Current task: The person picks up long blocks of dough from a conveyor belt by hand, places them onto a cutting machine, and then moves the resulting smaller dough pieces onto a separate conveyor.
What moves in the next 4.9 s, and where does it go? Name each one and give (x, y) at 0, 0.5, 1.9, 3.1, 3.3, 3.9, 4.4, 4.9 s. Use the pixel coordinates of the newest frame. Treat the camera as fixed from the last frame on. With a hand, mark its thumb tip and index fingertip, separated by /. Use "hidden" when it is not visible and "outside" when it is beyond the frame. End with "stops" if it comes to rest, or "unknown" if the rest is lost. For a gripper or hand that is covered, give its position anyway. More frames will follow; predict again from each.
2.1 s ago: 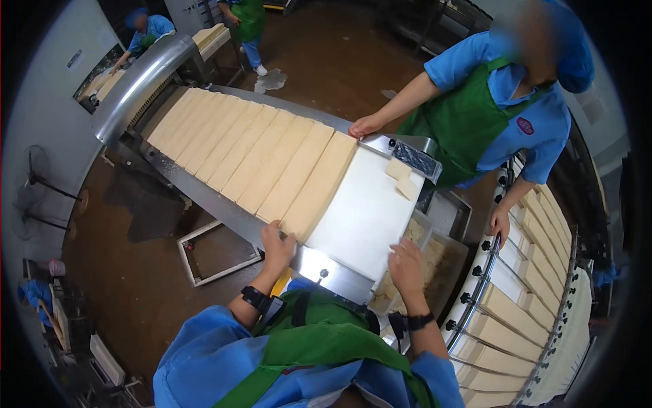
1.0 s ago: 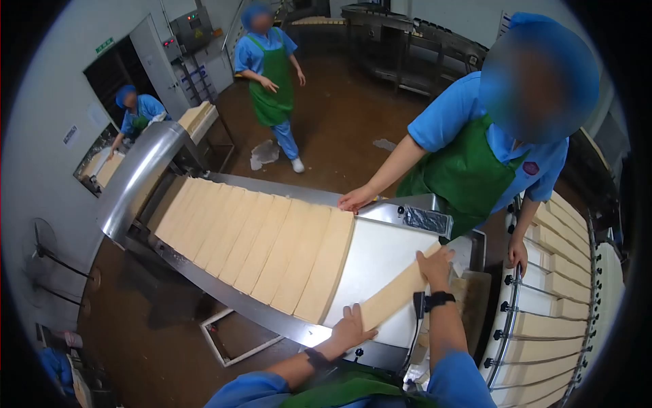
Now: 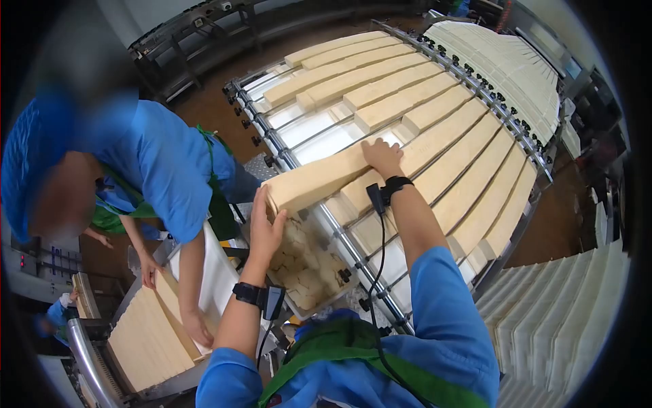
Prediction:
long dough block: (321, 177) (350, 161) (383, 141) stops
long dough block: (163, 327) (163, 327) (176, 317) (193, 301) (201, 296) (411, 323) (448, 314) (467, 297)
left hand: (282, 213)/(263, 186) (307, 195)/(299, 171) (204, 347)/(186, 354) (212, 339)/(193, 332) (211, 328)/(189, 321) (349, 355)/(368, 357) (389, 363)/(403, 363) (416, 335)/(420, 334)
right hand: (365, 142)/(380, 145) (391, 131)/(400, 131) (202, 290)/(195, 271) (187, 260)/(194, 235) (204, 250)/(216, 227) (466, 269)/(471, 268) (480, 259)/(483, 253) (465, 261)/(486, 250)

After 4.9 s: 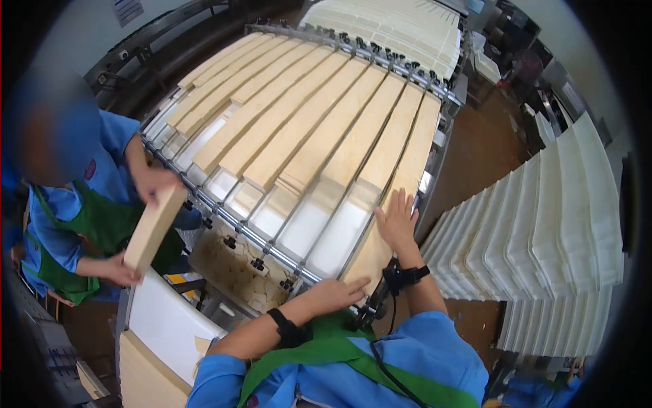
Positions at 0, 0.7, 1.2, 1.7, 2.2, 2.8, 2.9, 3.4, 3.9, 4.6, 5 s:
long dough block: (378, 243) (386, 212) stops
long dough block: hidden hidden (155, 361) (155, 360) (160, 333) (253, 283) (282, 287) (323, 259) (333, 248) (361, 211) (359, 215)
small dough scrap: hidden hidden hidden hidden hidden hidden hidden hidden hidden (289, 279) (223, 274)
left hand: (350, 298)/(355, 296) (194, 296)/(179, 290) (190, 381)/(180, 390) (186, 377)/(175, 385) (186, 365)/(170, 366) (232, 332)/(210, 304) (259, 339)/(248, 309) (293, 323)/(295, 295) (299, 313)/(299, 283) (284, 289)/(287, 260) (227, 291)/(215, 273)
right hand: (376, 210)/(398, 192) (260, 235)/(261, 204) (173, 308)/(166, 296) (133, 341)/(123, 327) (146, 302)/(141, 277) (303, 217)/(333, 205) (330, 216)/(353, 211) (357, 195)/(366, 194) (361, 193)/(369, 188) (321, 284)/(309, 276) (313, 284)/(301, 275)

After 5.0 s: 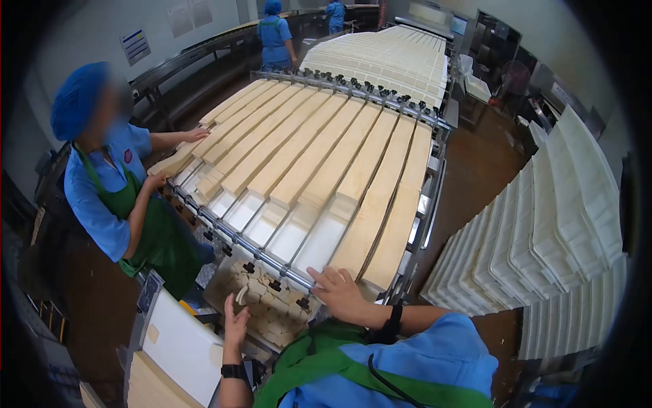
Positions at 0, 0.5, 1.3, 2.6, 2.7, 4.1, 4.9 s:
long dough block: (362, 231) (357, 232) (318, 253) stops
long dough block: (167, 403) (167, 403) (167, 403) (173, 376) (172, 374) (220, 299) (315, 249)
small dough scrap: (216, 354) (216, 354) (229, 333) hidden hidden hidden hidden
left hand: (246, 311)/(234, 296) (249, 342)/(250, 339) (253, 340)/(251, 339) (193, 399)/outside (195, 399)/outside (209, 345)/(182, 330) (289, 298)/(281, 276)
right hand: (326, 298)/(315, 290) (323, 297)/(318, 292) (323, 291)/(318, 287) (195, 351)/(184, 342) (189, 354)/(176, 342) (227, 263)/(246, 243) (339, 200)/(350, 193)

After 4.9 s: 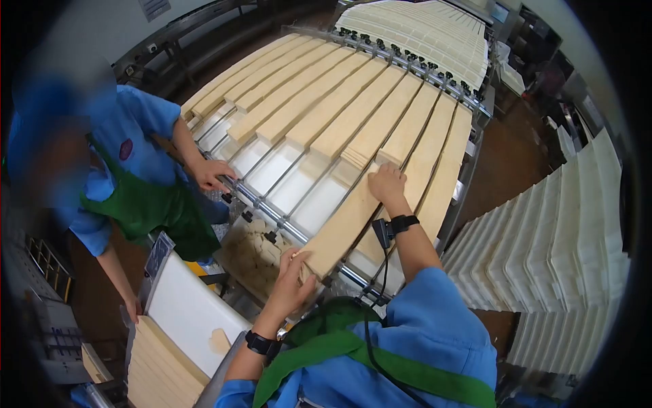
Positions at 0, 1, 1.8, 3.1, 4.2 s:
long dough block: (344, 224) (366, 195) stops
long dough block: (186, 351) (186, 351) (186, 351) (222, 313) (311, 222)
left hand: (315, 279)/(309, 255) (266, 271)/(241, 251) (197, 355)/(191, 351) (205, 369)/(194, 379) (256, 290)/(233, 261)
right hand: (374, 173)/(385, 167) (320, 258)/(313, 246) (324, 241)/(328, 218) (151, 333)/(144, 316) (320, 186)/(339, 180)

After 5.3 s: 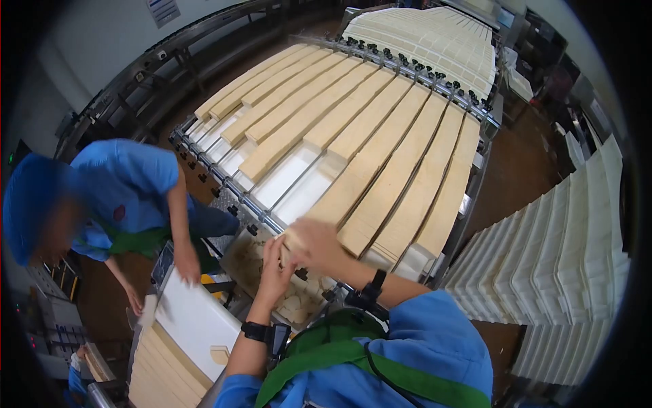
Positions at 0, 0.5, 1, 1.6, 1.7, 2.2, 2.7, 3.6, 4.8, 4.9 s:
long dough block: (334, 200) (334, 208) (330, 210) (327, 212) (328, 211) (330, 208) (333, 205) (334, 201) stops
small dough scrap: (289, 245) (274, 284) hidden hidden hidden hidden hidden hidden hidden hidden
left hand: (295, 261)/(283, 237) (268, 313)/(255, 298) (268, 329)/(265, 329) (263, 330)/(263, 324) (263, 330)/(263, 325) (264, 329)/(263, 325) (263, 329)/(263, 329) stops
right hand: (298, 249)/(293, 227) (295, 262)/(291, 258) (294, 260)/(291, 256) (296, 258)/(292, 256) (296, 256)/(292, 255) (298, 255)/(293, 254) (300, 252)/(294, 249) stops

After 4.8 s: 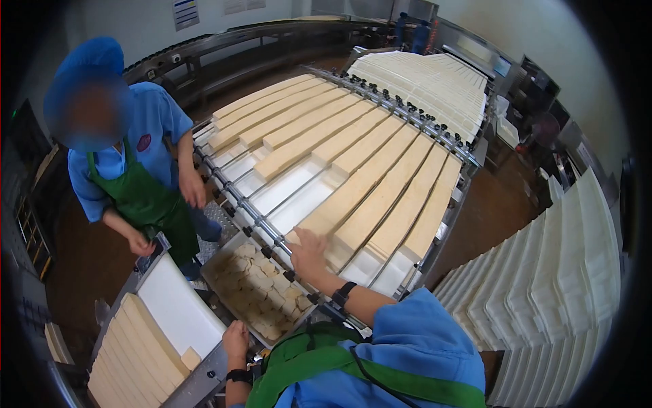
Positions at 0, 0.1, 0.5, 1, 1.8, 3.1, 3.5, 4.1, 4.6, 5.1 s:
long dough block: (331, 211) (328, 214) (352, 198) stops
long dough block: hidden hidden (137, 348) (141, 346) (140, 346) (264, 190) (278, 180) (271, 187) stops
long dough block: hidden hidden (139, 358) (139, 358) (139, 358) (139, 358) (139, 358) (139, 358) (139, 358) (151, 344)
left hand: (244, 327)/(243, 329) (246, 328)/(244, 330) (221, 337)/(220, 346) (178, 376)/(167, 384) (179, 367)/(162, 370) (238, 223)/(227, 203) (246, 205)/(244, 189) (220, 298)/(216, 290) (163, 380)/(160, 378) (174, 372)/(159, 378)
right hand: (294, 254)/(288, 247) (294, 255)/(289, 246) (277, 264)/(279, 261) (198, 341)/(198, 338) (128, 322)/(125, 303) (296, 171)/(309, 164) (280, 192)/(291, 176) (272, 235)/(273, 217) (198, 337)/(195, 333) (145, 339)/(135, 323)

